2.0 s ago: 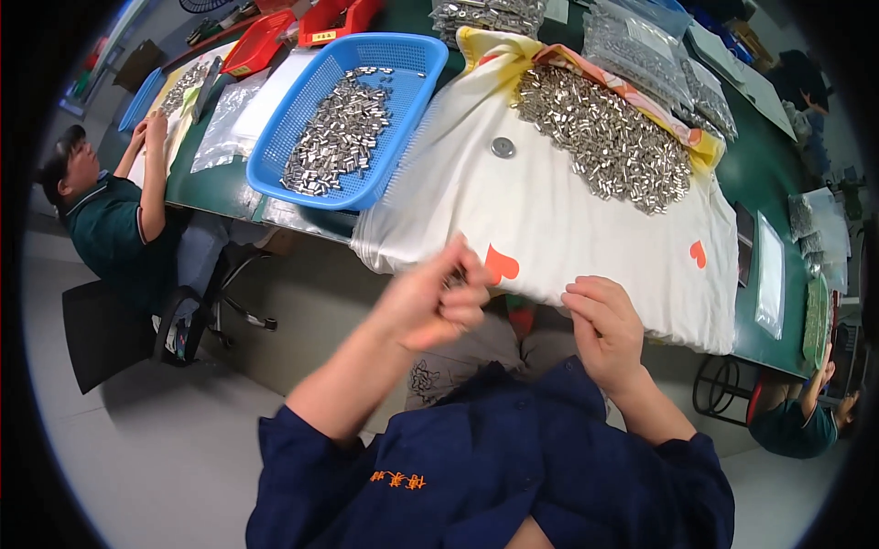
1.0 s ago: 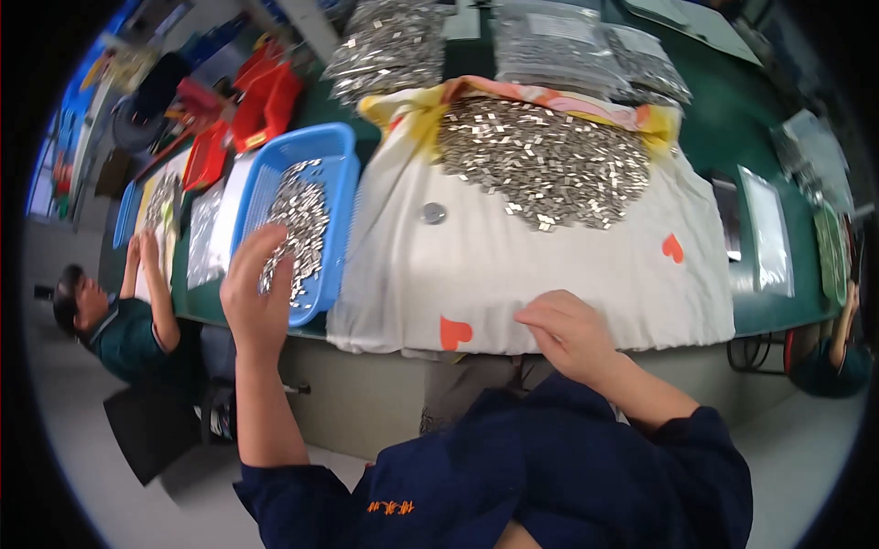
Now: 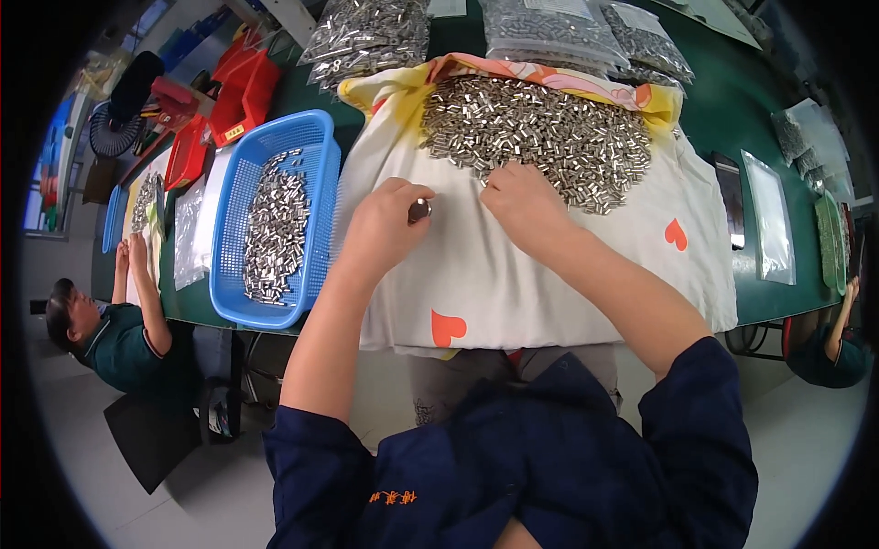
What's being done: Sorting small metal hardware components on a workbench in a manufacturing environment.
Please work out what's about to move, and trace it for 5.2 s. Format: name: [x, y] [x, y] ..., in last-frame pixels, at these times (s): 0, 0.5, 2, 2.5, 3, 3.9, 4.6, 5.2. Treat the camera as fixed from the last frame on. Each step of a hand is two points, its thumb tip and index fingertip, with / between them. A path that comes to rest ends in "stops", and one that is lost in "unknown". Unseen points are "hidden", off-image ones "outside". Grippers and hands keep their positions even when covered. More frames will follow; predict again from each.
round steel ring gauge: [420, 209] [394, 206] [444, 202] [440, 210] [445, 204] [447, 238] [448, 208] [447, 211]
small metal sleeve: hidden hidden hidden [474, 182] [441, 202] hidden [425, 264] [425, 264]
left hand: [423, 217]/[428, 195] [383, 211]/[390, 188] [440, 218]/[444, 187] [436, 226]/[446, 196] [440, 217]/[445, 189] [440, 255]/[452, 225] [441, 227]/[447, 194] [444, 228]/[449, 196]
right hand: [498, 204]/[498, 206] [489, 198]/[483, 193] [456, 208]/[455, 198] [490, 186]/[494, 182] [461, 206]/[457, 199] [498, 183]/[498, 176] [462, 208]/[460, 203] [457, 214]/[458, 206]

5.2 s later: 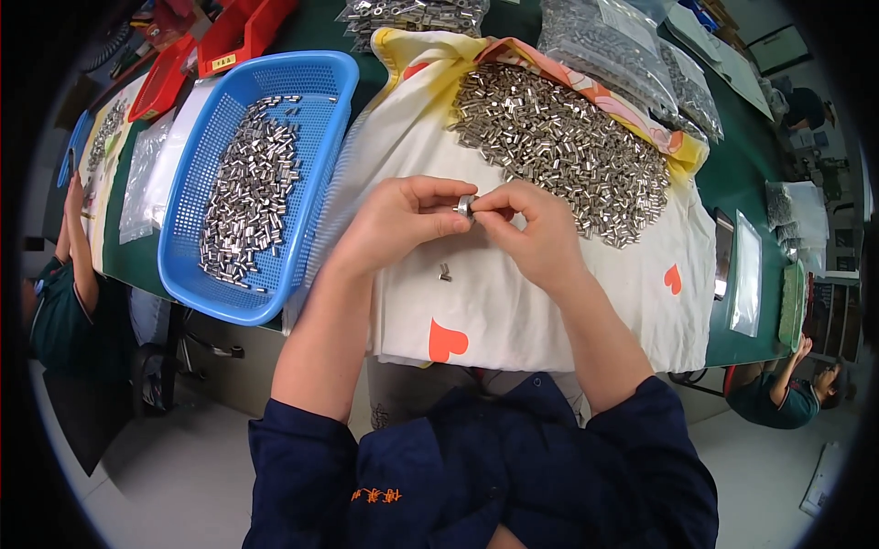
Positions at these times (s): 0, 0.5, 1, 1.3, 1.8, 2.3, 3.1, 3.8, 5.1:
round steel ring gauge: [466, 207] [465, 242] [469, 208] [469, 206] [464, 218] [471, 223] [472, 215] [469, 209] [475, 217]
small metal sleeve: [472, 209] [466, 234] [459, 259] [459, 259] [459, 259] [459, 259] [459, 259] hidden hidden
left hand: [462, 227]/[471, 192] [459, 261]/[476, 229] [461, 228]/[471, 194] [467, 221]/[472, 189] [464, 235]/[473, 204] [468, 243]/[481, 210] [469, 229]/[478, 200] [465, 231]/[478, 196] [469, 236]/[480, 205]
right hand: [482, 216]/[485, 207] [531, 200]/[534, 196] [498, 209]/[496, 203] [489, 212]/[486, 205] [489, 217]/[486, 204] [518, 192]/[516, 188] [486, 217]/[491, 207] [503, 193]/[504, 189] [509, 180]/[506, 170]

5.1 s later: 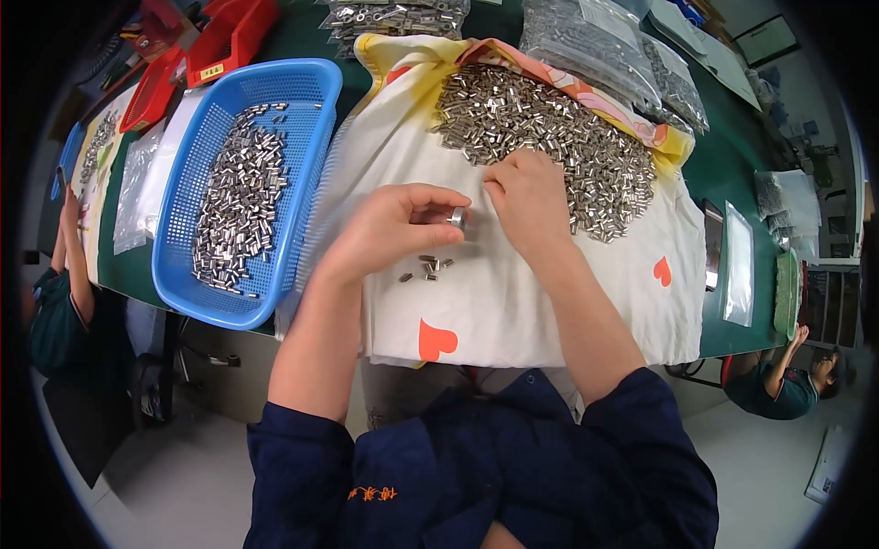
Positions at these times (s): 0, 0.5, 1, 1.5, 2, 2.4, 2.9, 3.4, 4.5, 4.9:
round steel ring gauge: [457, 217] [448, 199] [448, 210] [456, 220] [450, 202] [453, 204] [455, 223] [449, 204] [448, 203] [441, 203]
left hand: [453, 236]/[462, 205] [447, 215]/[452, 185] [447, 228]/[452, 196] [453, 237]/[462, 208] [450, 219]/[454, 186] [453, 222]/[456, 191] [450, 242]/[461, 209] [448, 222]/[455, 191] [449, 220]/[452, 189] [440, 222]/[445, 188]
right hand: [491, 180]/[487, 170] [468, 210]/[466, 203] [465, 215]/[467, 205] [502, 185]/[505, 187] [472, 209]/[470, 201] [471, 212]/[470, 201] [503, 178]/[503, 173] [488, 191]/[484, 185] [468, 214]/[470, 209] [466, 212]/[464, 204]

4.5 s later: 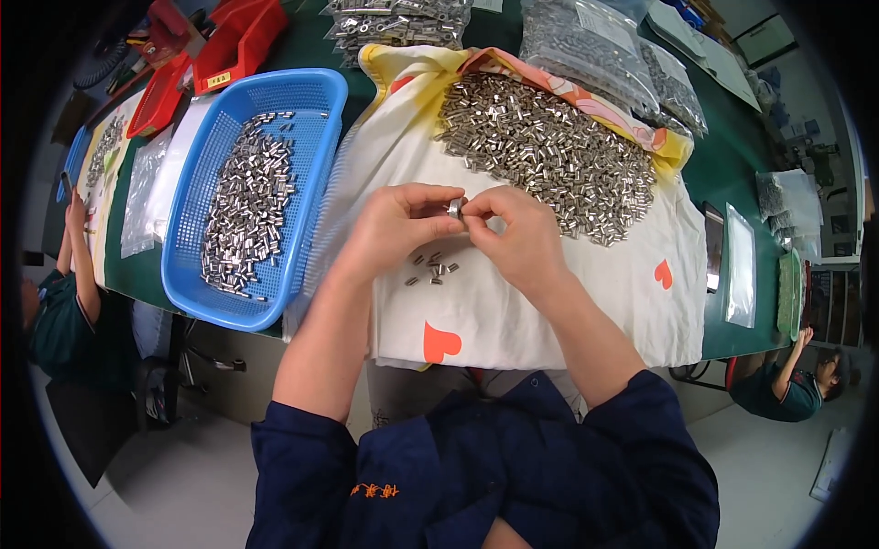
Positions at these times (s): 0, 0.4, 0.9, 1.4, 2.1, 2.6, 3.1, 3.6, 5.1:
round steel ring gauge: [456, 209] [449, 209] [458, 227] [455, 207] [458, 202] [457, 209] [460, 213] [465, 225] [463, 236]
left hand: [457, 225]/[460, 195] [448, 227]/[453, 194] [451, 246]/[461, 215] [454, 224]/[460, 194] [455, 218]/[458, 188] [456, 226]/[460, 196] [459, 232]/[463, 203] [459, 246]/[470, 216] [457, 257]/[471, 226]
right hand: [475, 219]/[477, 214] [473, 217]/[472, 210] [503, 178]/[504, 175] [491, 197]/[486, 191] [477, 213]/[479, 208] [474, 219]/[475, 213] [478, 216]/[479, 206] [510, 191]/[514, 185] [508, 187]/[510, 183]

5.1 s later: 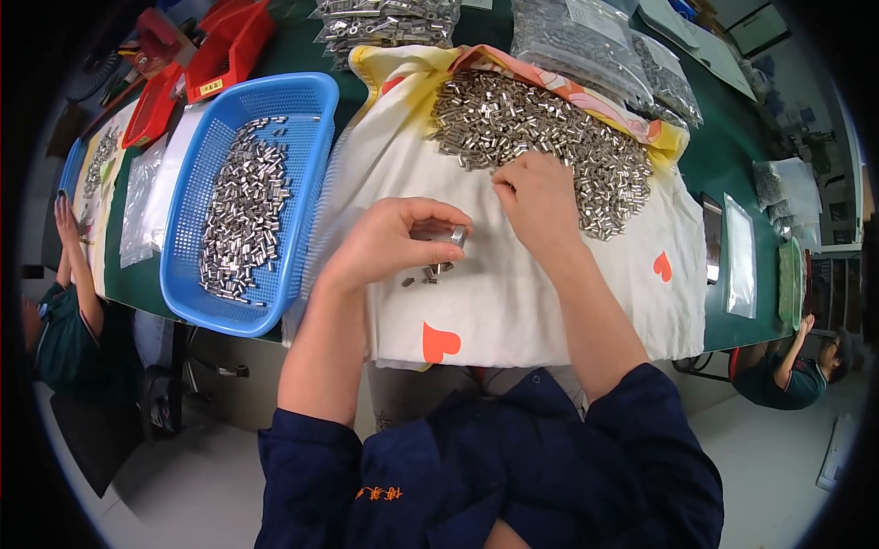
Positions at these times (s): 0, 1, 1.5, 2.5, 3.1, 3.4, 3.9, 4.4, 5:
round steel ring gauge: [457, 236] [451, 203] [458, 228] [449, 206] [454, 223] [451, 209] [450, 207] [433, 191] [455, 230]
left hand: [452, 257]/[464, 226] [449, 219]/[453, 191] [453, 247]/[463, 217] [451, 223]/[454, 194] [454, 240]/[463, 210] [452, 225]/[456, 195] [448, 222]/[452, 194] [432, 206]/[437, 176] [451, 249]/[460, 219]
right hand: [501, 185]/[503, 181] [467, 212]/[468, 203] [508, 174]/[508, 170] [469, 217]/[469, 208] [515, 199]/[510, 197] [487, 206]/[483, 198] [471, 215]/[468, 208] [470, 216]/[447, 196] [504, 183]/[503, 173]

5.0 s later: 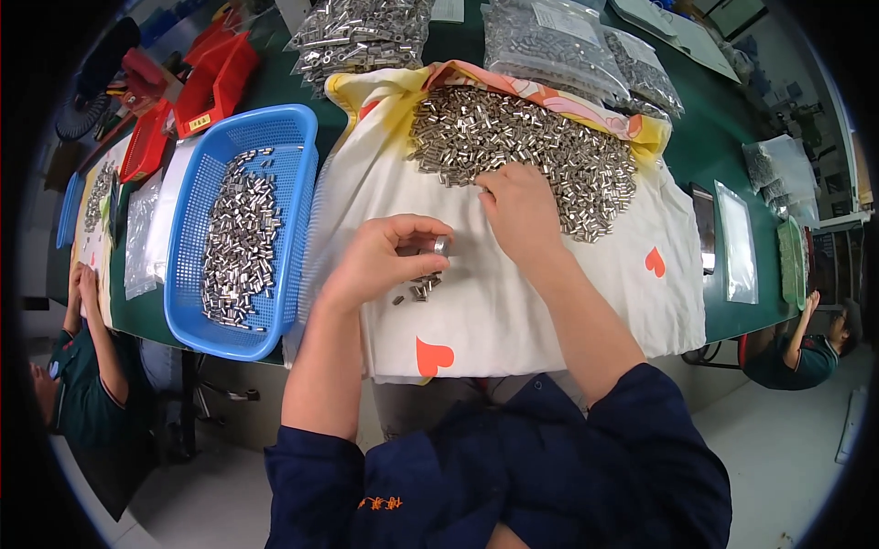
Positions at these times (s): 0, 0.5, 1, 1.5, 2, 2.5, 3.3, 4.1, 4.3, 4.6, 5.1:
round steel ring gauge: [441, 246] [437, 223] [433, 222] [445, 240] [434, 224] [434, 220] [440, 233] [435, 226] [435, 231] [444, 239] [435, 227]
left hand: [439, 265]/[446, 235] [432, 244]/[438, 210] [433, 239]/[435, 210] [440, 263]/[448, 229] [434, 238]/[436, 206] [433, 235]/[434, 207] [438, 255]/[444, 222] [436, 241]/[438, 211] [437, 248]/[441, 217] [439, 257]/[447, 226] [434, 243]/[440, 213]
right hand: [487, 195]/[485, 185] [463, 217]/[459, 211] [451, 230]/[452, 225] [486, 191]/[487, 187] [457, 220]/[453, 213] [448, 229]/[450, 221] [486, 196]/[488, 189] [451, 230]/[452, 221] [453, 228]/[454, 221] [484, 189]/[486, 185] [476, 201]/[475, 195]

